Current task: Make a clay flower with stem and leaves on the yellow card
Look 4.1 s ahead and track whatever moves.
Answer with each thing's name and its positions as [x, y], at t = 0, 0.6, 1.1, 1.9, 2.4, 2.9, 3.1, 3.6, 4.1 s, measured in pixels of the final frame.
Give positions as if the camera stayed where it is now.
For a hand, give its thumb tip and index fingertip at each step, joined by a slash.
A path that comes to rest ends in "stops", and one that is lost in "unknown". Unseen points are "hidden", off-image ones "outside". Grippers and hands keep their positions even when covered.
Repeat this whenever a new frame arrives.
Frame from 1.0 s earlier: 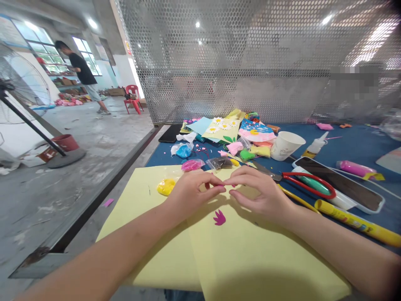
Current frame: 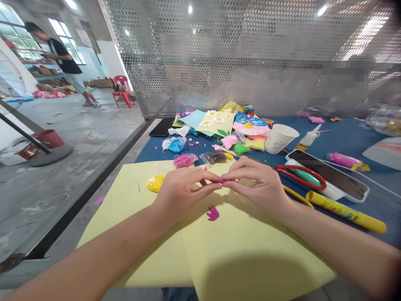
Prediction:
left hand: [222, 184]/[221, 182] [221, 183]/[220, 183] [224, 190]/[226, 185] [201, 155]/[208, 159] [222, 186]/[222, 177] [224, 184]/[227, 176] [224, 184]/[222, 181] [224, 182]/[225, 177] [228, 191]/[230, 192]
right hand: [226, 179]/[219, 182] [224, 182]/[220, 184] [227, 181]/[223, 186] [232, 173]/[229, 178] [222, 178]/[220, 184] [223, 180]/[227, 191] [222, 181]/[224, 187] [238, 164]/[230, 169] [227, 183]/[221, 187]

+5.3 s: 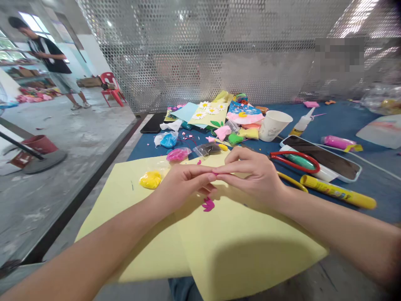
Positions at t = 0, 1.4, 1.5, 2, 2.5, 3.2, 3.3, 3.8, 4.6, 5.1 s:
magenta clay petal: [215, 175] [221, 170] [220, 171] [217, 170] [214, 172] [211, 173] [211, 174] [209, 169] [204, 170] [204, 170]
left hand: [222, 176]/[222, 178] [215, 178]/[216, 173] [216, 177]/[216, 175] [212, 173]/[214, 174] [216, 177]/[215, 174] [216, 176]/[217, 172] [216, 177]/[221, 172] [213, 175]/[215, 160] [213, 174]/[216, 167] [212, 175]/[215, 167]
right hand: [218, 173]/[211, 175] [220, 170]/[213, 171] [219, 171]/[212, 172] [220, 170]/[211, 172] [219, 173]/[216, 177] [210, 175]/[220, 187] [210, 174]/[223, 188] [224, 153]/[215, 176] [229, 150]/[208, 190] [228, 151]/[204, 191]

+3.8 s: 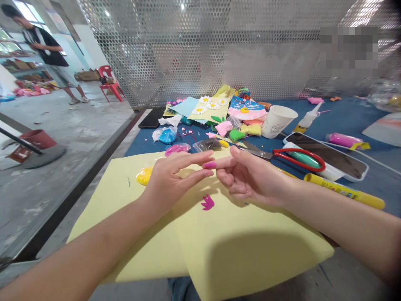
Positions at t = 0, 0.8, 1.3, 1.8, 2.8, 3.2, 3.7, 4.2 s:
magenta clay petal: [209, 166] [204, 167] [203, 167] [202, 170] [215, 166] [206, 169] [208, 169] [211, 169]
left hand: [213, 172]/[215, 156] [213, 171]/[217, 164] [212, 173]/[216, 164] [211, 173]/[214, 169] [214, 178]/[220, 160] [212, 174]/[217, 165] stops
right hand: [225, 148]/[216, 173] [230, 146]/[208, 188] [230, 146]/[204, 189] [226, 151]/[202, 189] [212, 169]/[214, 176] [221, 155]/[214, 184] [218, 163]/[216, 186] [217, 162]/[234, 193]

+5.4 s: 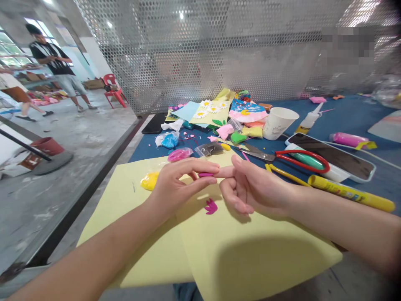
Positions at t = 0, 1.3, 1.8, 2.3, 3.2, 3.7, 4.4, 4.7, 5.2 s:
magenta clay petal: [206, 175] [212, 179] [214, 174] [214, 169] [210, 170] [211, 169] [204, 174] [203, 174] [208, 164]
left hand: [216, 180]/[220, 174] [218, 184]/[226, 179] [214, 180]/[222, 168] [211, 173]/[219, 166] [210, 167]/[217, 165] [207, 173]/[213, 166] [216, 178]/[217, 174] [217, 178]/[216, 174] [205, 168]/[204, 159]
right hand: [227, 154]/[202, 184] [213, 180]/[213, 192] [214, 176]/[215, 187] [220, 162]/[239, 195] [228, 154]/[200, 180] [228, 153]/[201, 180] [227, 154]/[206, 196] [227, 155]/[200, 187] [230, 151]/[199, 167]

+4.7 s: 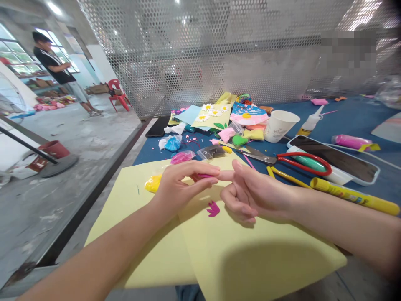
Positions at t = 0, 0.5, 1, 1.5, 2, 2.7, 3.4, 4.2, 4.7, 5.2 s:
magenta clay petal: [206, 176] [210, 167] [211, 170] [214, 172] [214, 173] [220, 218] [221, 218] [222, 214] [220, 217] [219, 219]
left hand: [219, 180]/[218, 177] [207, 171]/[207, 162] [209, 173]/[212, 173] [211, 175]/[213, 175] [212, 177]/[213, 177] [198, 158]/[199, 142] [203, 161]/[206, 148] [220, 215]/[219, 216] [216, 205]/[217, 209] [209, 195]/[218, 195]
right hand: [229, 158]/[203, 189] [232, 154]/[202, 170] [220, 171]/[214, 165] [219, 174]/[216, 175] [218, 175]/[215, 173] [227, 215]/[223, 220] [230, 213]/[225, 219] [229, 218]/[226, 218] [225, 215]/[231, 216] [225, 214]/[225, 208]

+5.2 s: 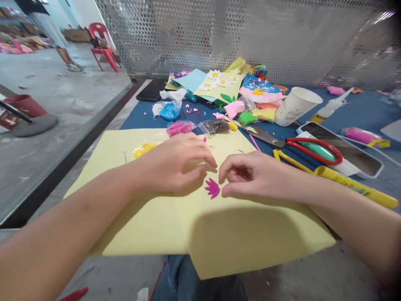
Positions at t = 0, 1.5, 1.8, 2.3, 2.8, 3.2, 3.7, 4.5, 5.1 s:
plastic bag of magenta clay: [180, 128] [180, 128] [180, 128] [192, 134] [203, 149] [199, 143] [202, 148] [195, 135] [186, 141]
small magenta clay lump: [204, 140] hidden [220, 147] [222, 150] [224, 154] [226, 158] [219, 146] [229, 138] [235, 133]
left hand: [207, 171]/[216, 173] [203, 139]/[202, 146] [213, 141]/[213, 144] [189, 136]/[194, 127] [208, 148]/[209, 149] [202, 140]/[204, 144] [210, 145]/[210, 148] [202, 143]/[209, 120] [213, 137]/[215, 140]
right hand: [222, 192]/[222, 186] [222, 154]/[213, 147] [221, 151]/[221, 154] [246, 117]/[254, 125] [220, 150]/[216, 150] [222, 162]/[223, 165] [223, 148]/[219, 148] [227, 138]/[230, 149] [233, 134]/[227, 139]

